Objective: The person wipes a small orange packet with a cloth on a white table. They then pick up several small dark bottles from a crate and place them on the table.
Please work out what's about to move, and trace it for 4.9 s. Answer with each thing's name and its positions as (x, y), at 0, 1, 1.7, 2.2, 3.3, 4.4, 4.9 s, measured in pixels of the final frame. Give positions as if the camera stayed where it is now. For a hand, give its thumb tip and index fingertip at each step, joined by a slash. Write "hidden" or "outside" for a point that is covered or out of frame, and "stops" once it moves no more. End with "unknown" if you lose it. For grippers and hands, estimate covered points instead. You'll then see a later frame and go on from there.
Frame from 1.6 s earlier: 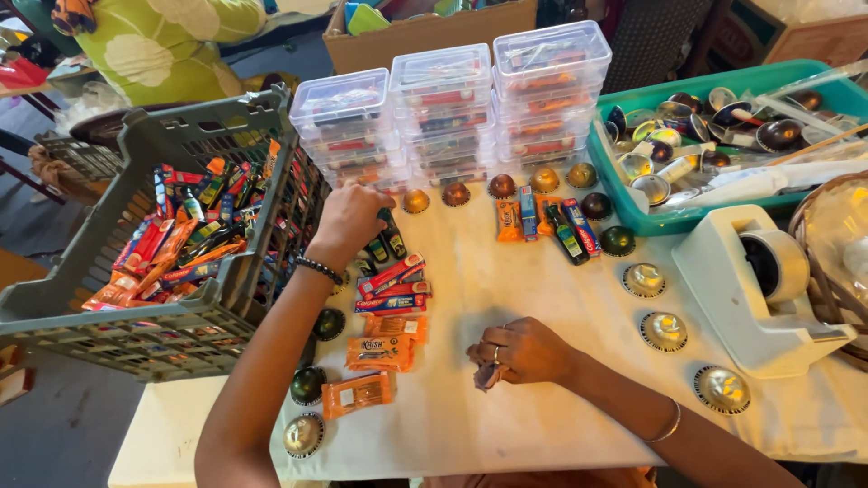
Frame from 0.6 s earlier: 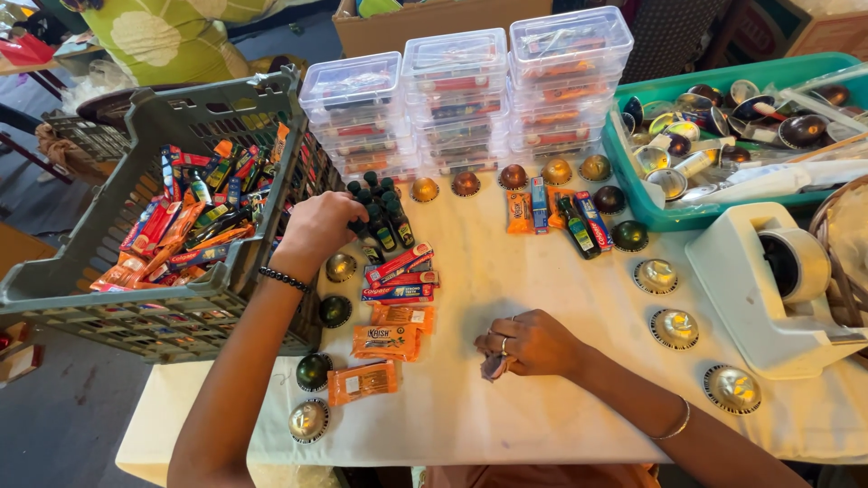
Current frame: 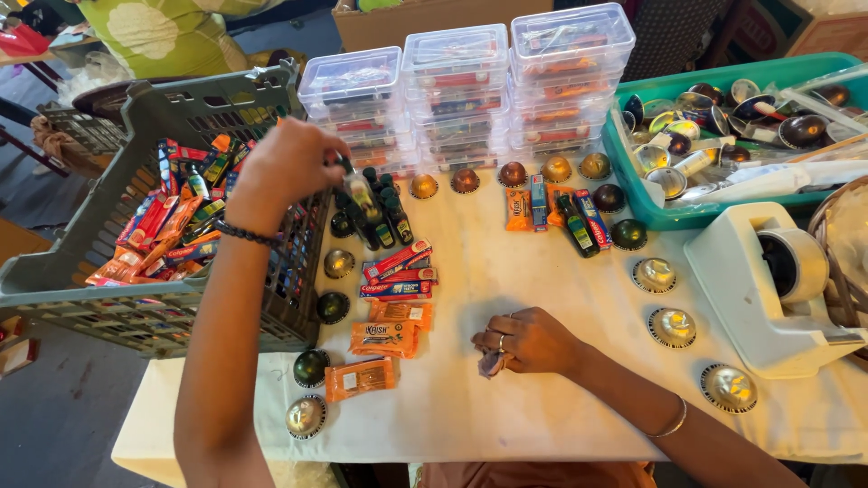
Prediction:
small pale bottle with green cap: (358, 187) (339, 161) (338, 163) (341, 163) (338, 164) hidden hidden
left hand: (340, 178)/(348, 158) (329, 126)/(324, 113) (328, 131)/(322, 121) (330, 131)/(320, 115) (332, 138)/(321, 117) (382, 221)/(398, 197) (379, 203)/(388, 205)

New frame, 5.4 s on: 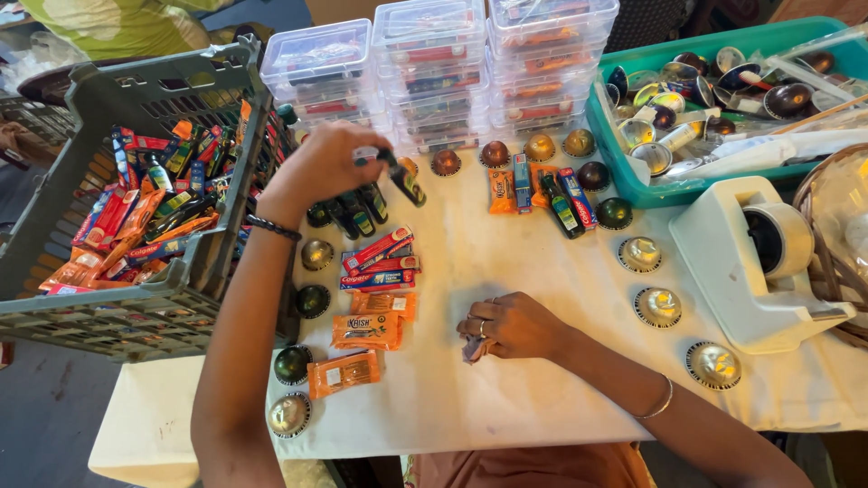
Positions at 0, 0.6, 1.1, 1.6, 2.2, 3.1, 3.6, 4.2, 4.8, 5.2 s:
small dark bottle with green cap: (404, 182) (343, 123) (335, 129) (332, 139) (333, 140) (336, 138) (332, 135) (351, 120) (355, 125) (347, 112)
left hand: (382, 176)/(391, 160) (347, 91)/(344, 73) (334, 102)/(317, 92) (319, 107)/(307, 105) (318, 110)/(307, 105) (326, 112)/(313, 101) (314, 110)/(305, 99) (333, 95)/(340, 75) (353, 99)/(359, 97) (332, 93)/(342, 82)

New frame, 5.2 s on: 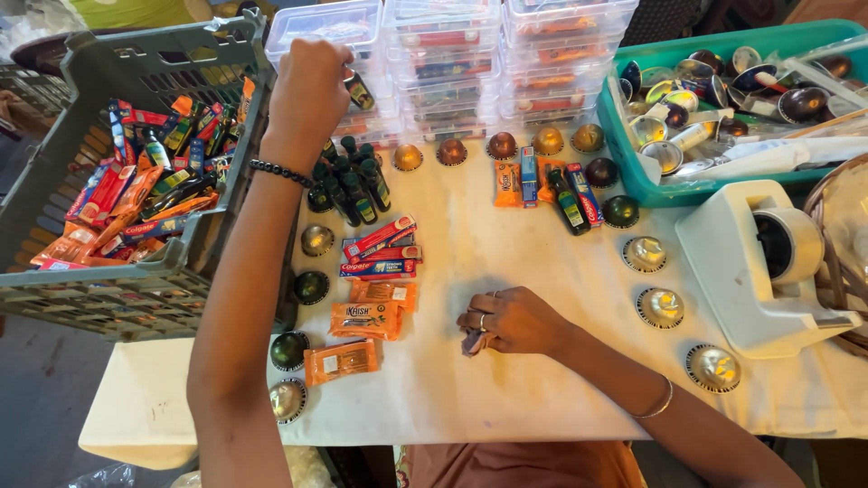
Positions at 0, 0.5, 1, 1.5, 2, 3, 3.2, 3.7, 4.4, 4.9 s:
small dark bottle with green cap: (357, 89) (344, 97) (340, 119) stops
left hand: (341, 69)/(352, 58) (315, 72)/(331, 55) (310, 71)/(319, 80) (306, 79)/(318, 89) (306, 81)/(317, 86) (240, 41)/(218, 42) (199, 197)/(182, 176) (191, 231)/(200, 216) (196, 176)/(204, 149) (213, 222)/(195, 221)

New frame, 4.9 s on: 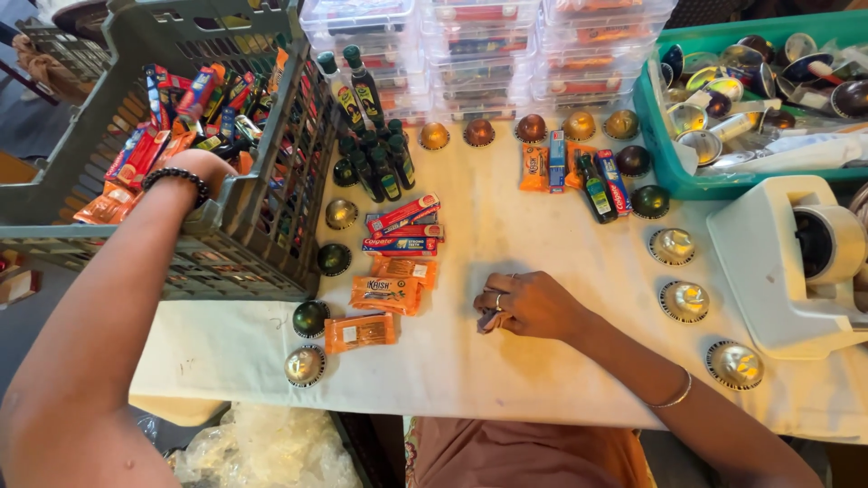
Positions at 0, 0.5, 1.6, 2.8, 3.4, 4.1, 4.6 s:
small dark bottle with green cap: hidden hidden hidden hidden (223, 40) (318, 121) (340, 116)
left hand: (239, 192)/(222, 190) (264, 191)/(274, 190) (208, 110)/(215, 103) (254, 147)/(253, 137) (175, 34)/(163, 32) (296, 100)/(313, 75) (321, 98)/(326, 74)

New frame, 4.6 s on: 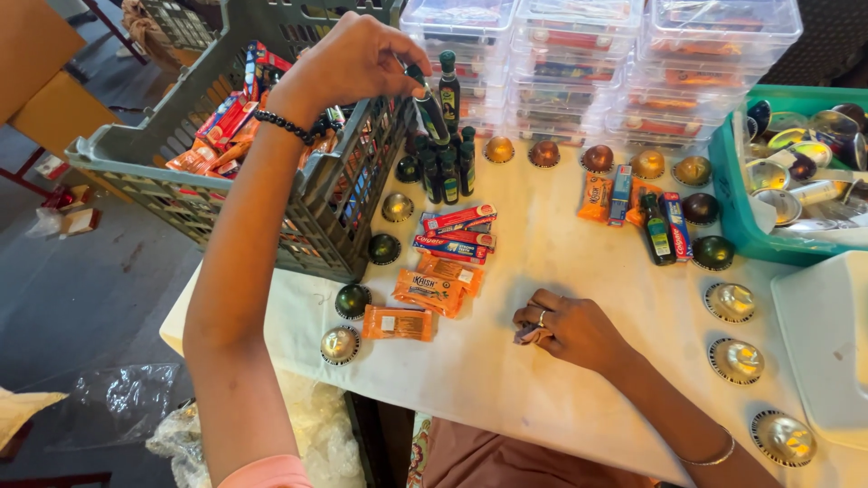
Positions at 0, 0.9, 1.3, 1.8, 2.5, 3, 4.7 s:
small dark bottle with green cap: (429, 110) (394, 117) (395, 121) (398, 120) (408, 109) (414, 112) (417, 113)
left hand: (416, 91)/(425, 70) (392, 98)/(400, 74) (391, 102)/(405, 52) (393, 102)/(411, 59) (406, 90)/(418, 42) (415, 93)/(431, 50) (330, 23)/(325, 38)

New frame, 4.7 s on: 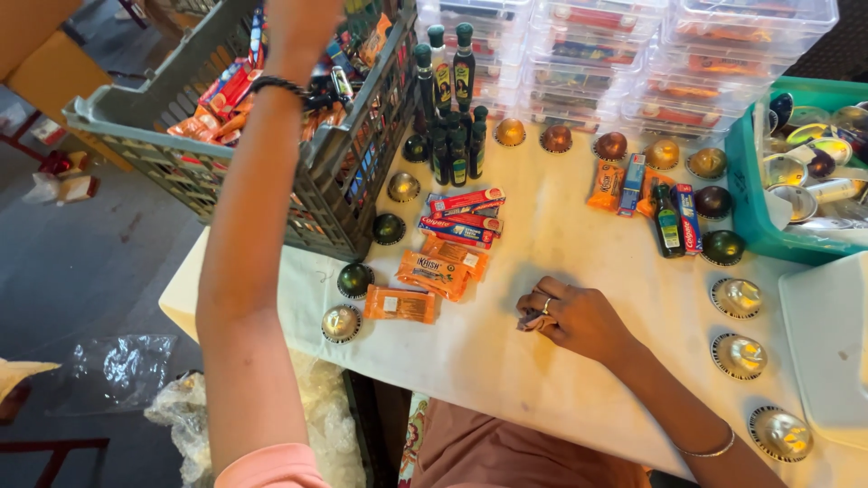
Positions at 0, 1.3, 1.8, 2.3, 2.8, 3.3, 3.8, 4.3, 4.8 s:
small dark bottle with green cap: hidden hidden (407, 73) (423, 98) (428, 107) stops

